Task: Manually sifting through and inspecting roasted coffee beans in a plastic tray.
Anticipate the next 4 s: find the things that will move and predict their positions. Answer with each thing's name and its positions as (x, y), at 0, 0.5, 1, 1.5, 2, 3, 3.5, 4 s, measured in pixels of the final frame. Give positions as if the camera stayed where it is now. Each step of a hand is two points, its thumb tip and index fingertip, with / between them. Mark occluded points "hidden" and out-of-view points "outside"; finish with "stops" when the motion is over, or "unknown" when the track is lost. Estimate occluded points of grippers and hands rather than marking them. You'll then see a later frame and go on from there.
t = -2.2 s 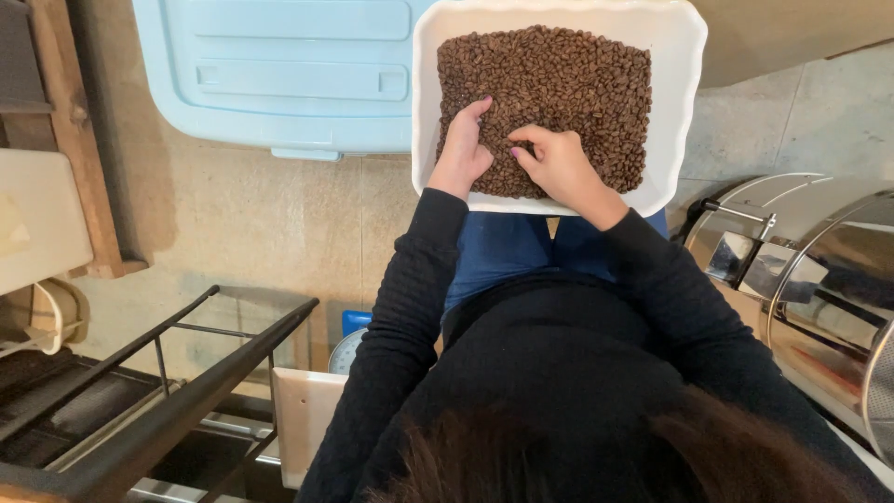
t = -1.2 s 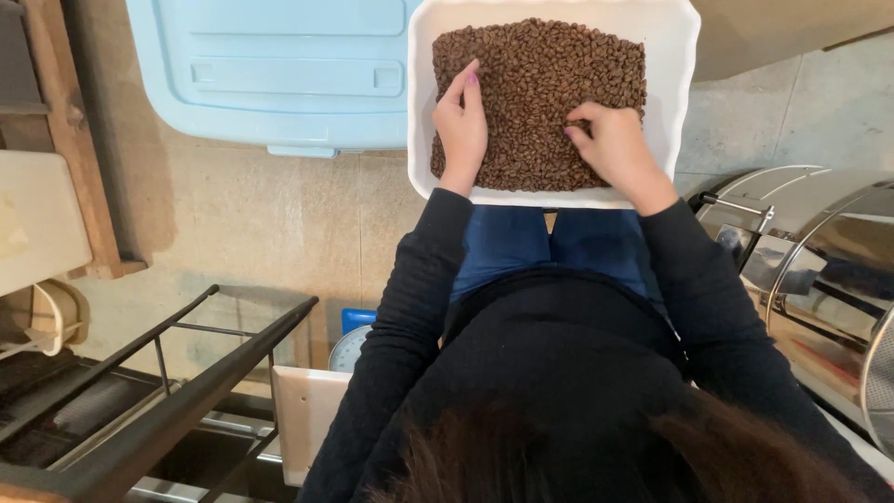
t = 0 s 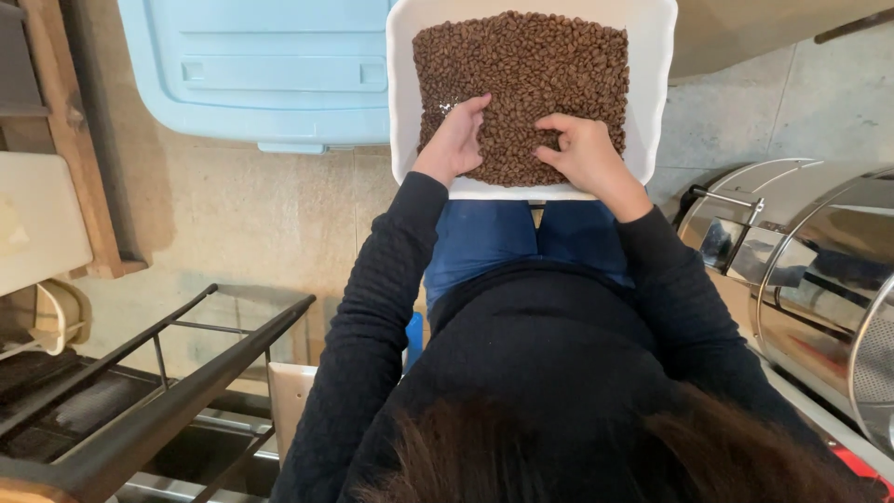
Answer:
left hand: (498, 74)/(491, 98) (493, 91)/(514, 108) (492, 88)/(518, 107) (489, 88)/(513, 107) (490, 91)/(511, 106) stops
right hand: (541, 149)/(538, 128) (562, 135)/(559, 117) (537, 142)/(529, 130) (565, 143)/(556, 137) (537, 149)/(529, 141) (518, 151)/(512, 145) (560, 128)/(552, 132) (541, 112)/(528, 104)

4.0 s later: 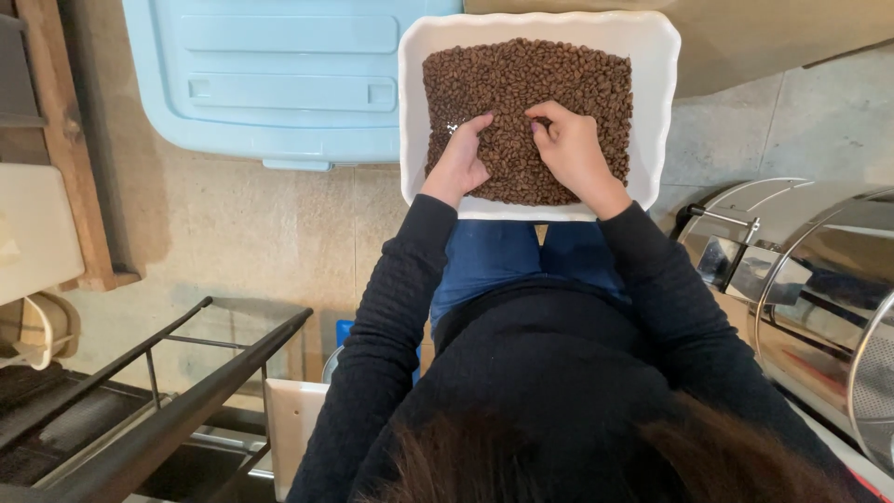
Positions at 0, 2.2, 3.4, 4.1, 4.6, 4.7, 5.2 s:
left hand: (487, 109)/(506, 117) (450, 104)/(440, 79) (440, 100)/(435, 79) (446, 104)/(460, 95) (451, 102)/(468, 97) (454, 103)/(472, 98) (461, 104)/(474, 101)
right hand: (542, 125)/(529, 118) outside outside (555, 101)/(566, 82) (517, 165)/(503, 152) (532, 177)/(519, 160) (572, 144)/(564, 129)

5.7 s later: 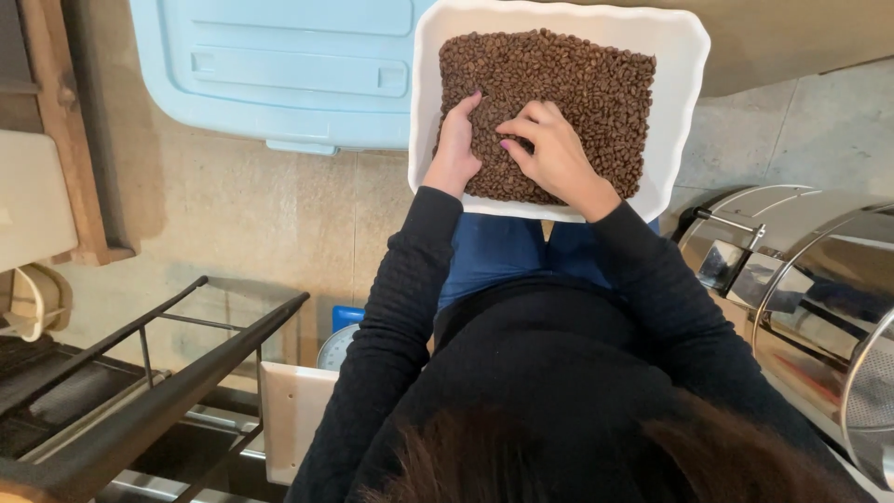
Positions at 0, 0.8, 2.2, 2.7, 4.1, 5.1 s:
left hand: (473, 96)/(487, 90) (475, 91)/(488, 99) (473, 92)/(484, 97) (473, 92)/(486, 97) (467, 95)/(481, 92) (485, 104)/(491, 109)
right hand: (507, 145)/(501, 133) (523, 129)/(527, 134) (533, 167)/(525, 155) (525, 127)/(516, 118) (556, 104)/(567, 125) (556, 144)/(545, 135)

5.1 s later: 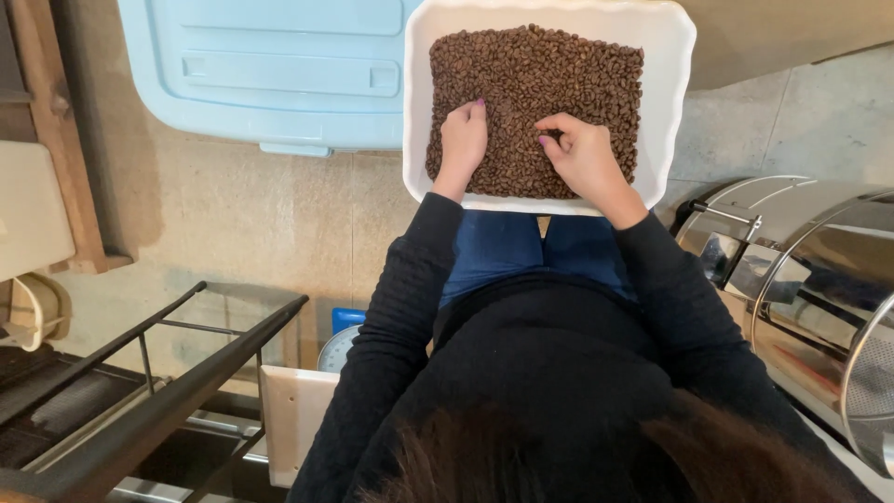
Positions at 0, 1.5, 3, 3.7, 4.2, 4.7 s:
left hand: (478, 101)/(485, 106) (478, 105)/(488, 108) (490, 90)/(473, 98) (490, 97)/(487, 104) (493, 96)/(486, 103) (496, 91)/(470, 100)
right hand: (550, 139)/(539, 131) (579, 136)/(568, 136) (522, 161)/(504, 174) (493, 171)/(487, 170) (488, 171)/(484, 171) (559, 137)/(541, 149)

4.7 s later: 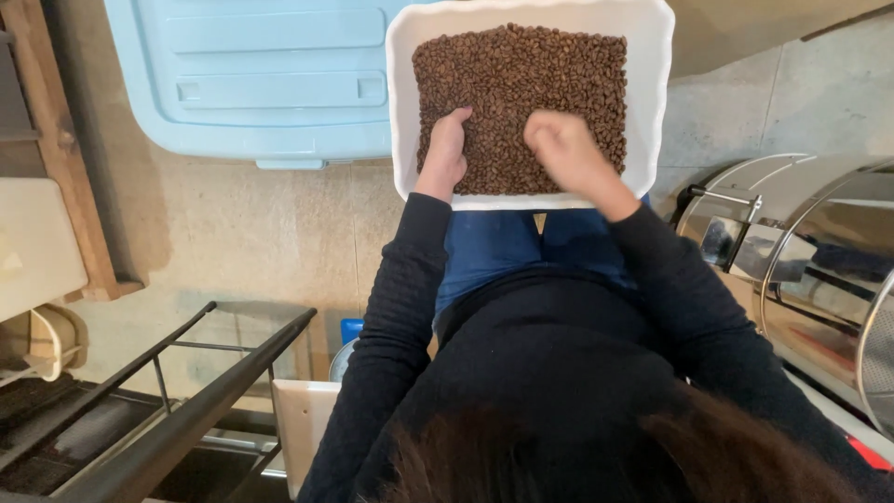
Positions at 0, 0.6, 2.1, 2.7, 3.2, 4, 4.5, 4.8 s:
roasted coffee beans: (520, 109) (519, 106) (520, 108) (519, 110) (513, 112) (511, 182) (510, 116) (521, 109)
left hand: (478, 93)/(456, 103) (479, 89)/(453, 98) (476, 92)/(451, 103) (476, 92)/(450, 105) (471, 94)/(448, 108) (457, 166)/(462, 160) (433, 99)/(430, 97) (425, 107)/(448, 95)
right hand: (543, 134)/(526, 147) (572, 144)/(557, 139) (547, 130)/(535, 118) (541, 125)/(538, 121) (565, 84)/(562, 94) (556, 132)/(560, 106) (515, 159)/(531, 109) (488, 133)/(477, 92)

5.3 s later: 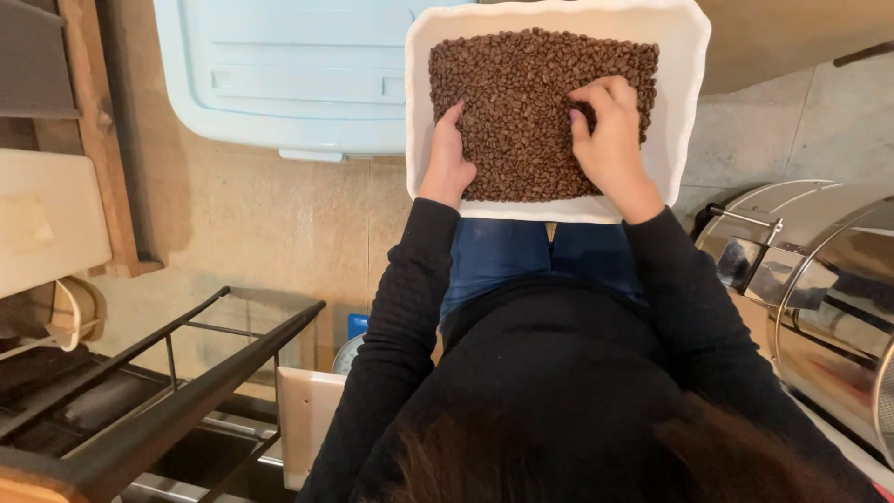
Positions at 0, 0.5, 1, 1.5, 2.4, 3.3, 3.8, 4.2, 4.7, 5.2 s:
right hand: (578, 118)/(574, 100) (530, 109)/(527, 106) (568, 111)/(545, 102) (526, 110)/(516, 100) (520, 132)/(517, 125) (552, 119)/(539, 104) (517, 136)/(506, 132) (487, 143)/(479, 129) (535, 107)/(533, 114) (503, 158)/(499, 157)

